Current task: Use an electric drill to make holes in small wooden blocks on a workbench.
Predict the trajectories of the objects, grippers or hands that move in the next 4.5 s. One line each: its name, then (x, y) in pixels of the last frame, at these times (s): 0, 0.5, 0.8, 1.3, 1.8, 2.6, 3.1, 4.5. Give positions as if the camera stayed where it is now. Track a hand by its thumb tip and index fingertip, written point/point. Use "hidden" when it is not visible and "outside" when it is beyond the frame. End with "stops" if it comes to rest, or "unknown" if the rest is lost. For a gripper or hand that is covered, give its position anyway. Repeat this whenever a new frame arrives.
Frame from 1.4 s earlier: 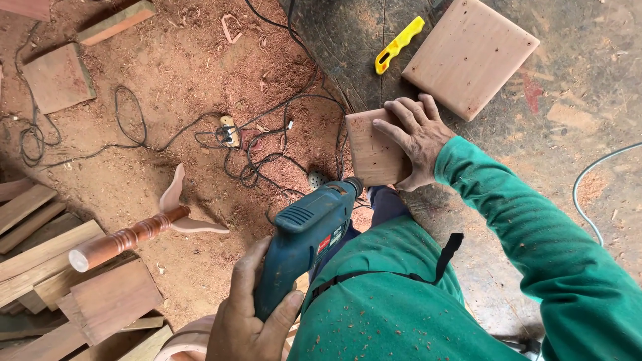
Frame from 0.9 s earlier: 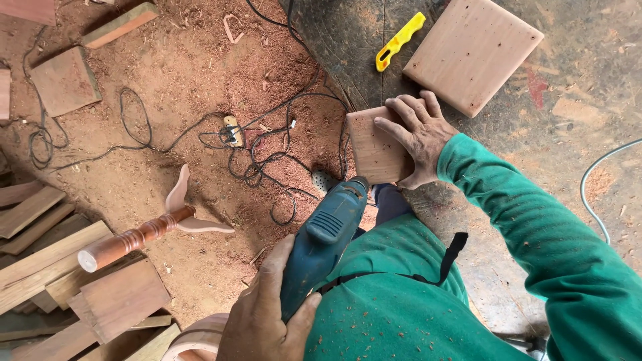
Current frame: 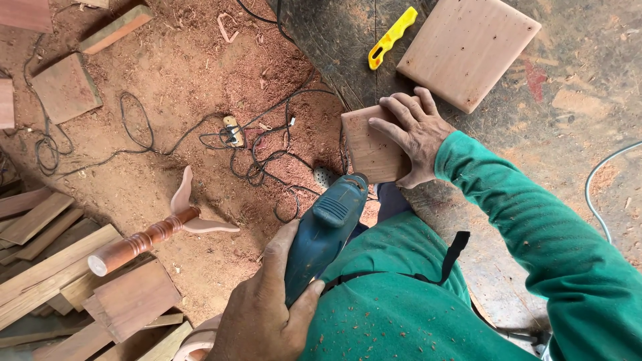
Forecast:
blue electric drill: (326, 231) (328, 229) (328, 225) (333, 221) (329, 225) (259, 207) (330, 231) outside
small square wooden block: (378, 144) (379, 143) (380, 142) (383, 143) (379, 140) (482, 155) (520, 174) (520, 174)
left hand: (315, 291)/(292, 221) (316, 289)/(292, 222) (318, 286)/(294, 220) (326, 273)/(305, 215) (321, 281)/(298, 217) (248, 265)/(217, 224) (299, 298)/(276, 224) (343, 205)/(337, 200)
right hand: (408, 182)/(372, 122) (408, 181)/(373, 122) (410, 180)/(374, 121) (411, 180)/(373, 121) (405, 177)/(368, 125) (471, 197)/(530, 125) (401, 225)/(370, 166) outside

